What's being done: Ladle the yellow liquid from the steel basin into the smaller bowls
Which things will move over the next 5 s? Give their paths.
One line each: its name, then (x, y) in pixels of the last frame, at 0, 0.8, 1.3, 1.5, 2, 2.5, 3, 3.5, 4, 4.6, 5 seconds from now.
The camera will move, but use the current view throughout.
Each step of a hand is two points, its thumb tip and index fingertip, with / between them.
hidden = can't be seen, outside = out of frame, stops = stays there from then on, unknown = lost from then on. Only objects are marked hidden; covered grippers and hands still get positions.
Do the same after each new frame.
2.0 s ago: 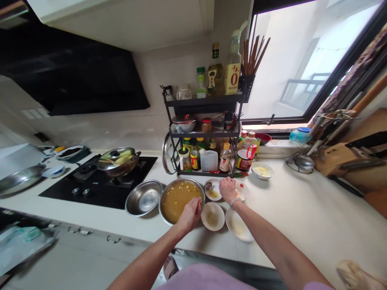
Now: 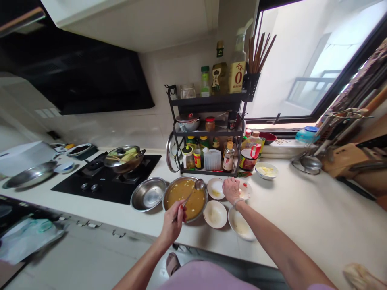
long-handled steel ladle: (189, 197) (204, 194) (195, 193) (187, 193) (172, 201) (190, 207) (200, 206) (185, 201) (174, 208) (173, 209) (176, 208)
left hand: (183, 207)/(187, 203) (200, 192)/(203, 195) (187, 192)/(190, 193) (178, 194)/(181, 194) (165, 205)/(169, 204) (189, 215)/(190, 215) (179, 214)/(181, 211) (138, 215)/(141, 219) (131, 203)/(133, 200) stops
right hand: (224, 184)/(225, 185) (225, 184)/(225, 185) (226, 183)/(226, 184) (225, 183)/(225, 184) (222, 181)/(222, 182) (197, 211)/(189, 200) (203, 208)/(199, 206) (182, 203)/(183, 200) (174, 217)/(175, 212) (172, 217)/(177, 211) (178, 210)/(183, 209)

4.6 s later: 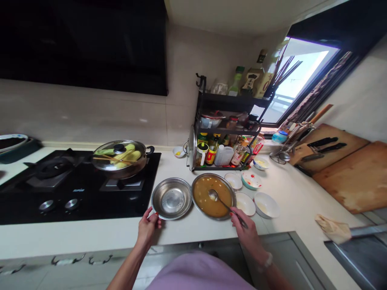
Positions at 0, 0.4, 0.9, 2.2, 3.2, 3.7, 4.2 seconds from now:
long-handled steel ladle: (226, 207) (225, 206) hidden (218, 203) (207, 198) (212, 197) (223, 201)
right hand: (232, 215)/(229, 209) (233, 206)/(230, 205) unknown

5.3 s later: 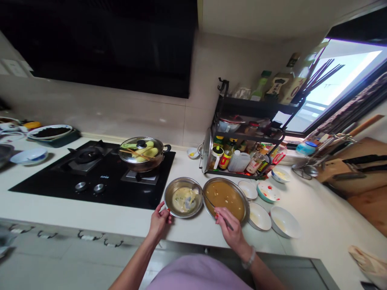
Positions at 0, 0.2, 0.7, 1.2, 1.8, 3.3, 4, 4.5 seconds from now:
long-handled steel ladle: (211, 204) (220, 202) (233, 211) (233, 207) (213, 205) (219, 200) (232, 209) (236, 209)
right hand: (220, 217)/(214, 209) (229, 219)/(224, 210) (246, 217)/(243, 214) (246, 210)/(244, 208) (223, 222)/(217, 214) (232, 204)/(229, 203) (239, 218)/(236, 212) (249, 211)/(248, 211)

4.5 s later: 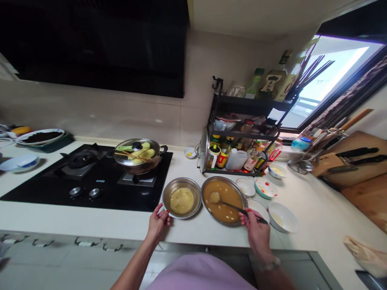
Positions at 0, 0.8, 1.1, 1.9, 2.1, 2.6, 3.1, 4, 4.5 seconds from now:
long-handled steel ladle: (234, 207) (210, 201) (222, 199) (236, 207) (234, 205) (211, 204) (232, 204) stops
right hand: (247, 209)/(246, 208) (220, 213)/(215, 208) (231, 215)/(227, 208) (249, 209)/(247, 208) (247, 207)/(245, 206) (221, 212)/(217, 207) (236, 215)/(232, 209) (244, 208)/(242, 206) (246, 206)/(245, 206)

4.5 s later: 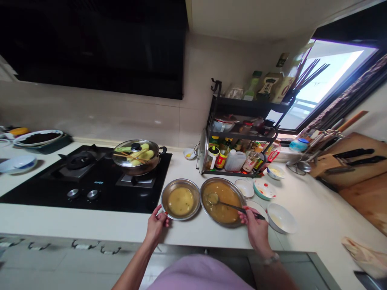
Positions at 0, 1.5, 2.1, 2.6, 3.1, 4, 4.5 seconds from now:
long-handled steel ladle: (233, 206) (230, 208) (232, 205) (212, 201) (224, 203) (229, 202) (212, 200)
right hand: (244, 207)/(244, 207) (239, 212)/(236, 209) (245, 206)/(243, 206) (222, 206)/(219, 202) (231, 213)/(227, 207) (242, 204)/(241, 203) (222, 211)/(218, 206)

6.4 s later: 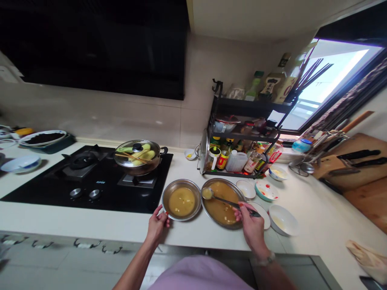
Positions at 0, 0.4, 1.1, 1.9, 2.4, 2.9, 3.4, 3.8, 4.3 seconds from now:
long-handled steel ladle: (227, 202) (211, 202) (232, 208) (231, 204) (213, 200) (226, 206) (234, 208) (235, 206) (215, 201)
right hand: (241, 204)/(239, 203) (223, 217)/(217, 211) (240, 210)/(239, 208) (244, 205)/(244, 204) (223, 210)/(219, 205) (233, 216)/(229, 211) (246, 209)/(245, 209) (247, 207)/(246, 207) (226, 202)/(224, 201)

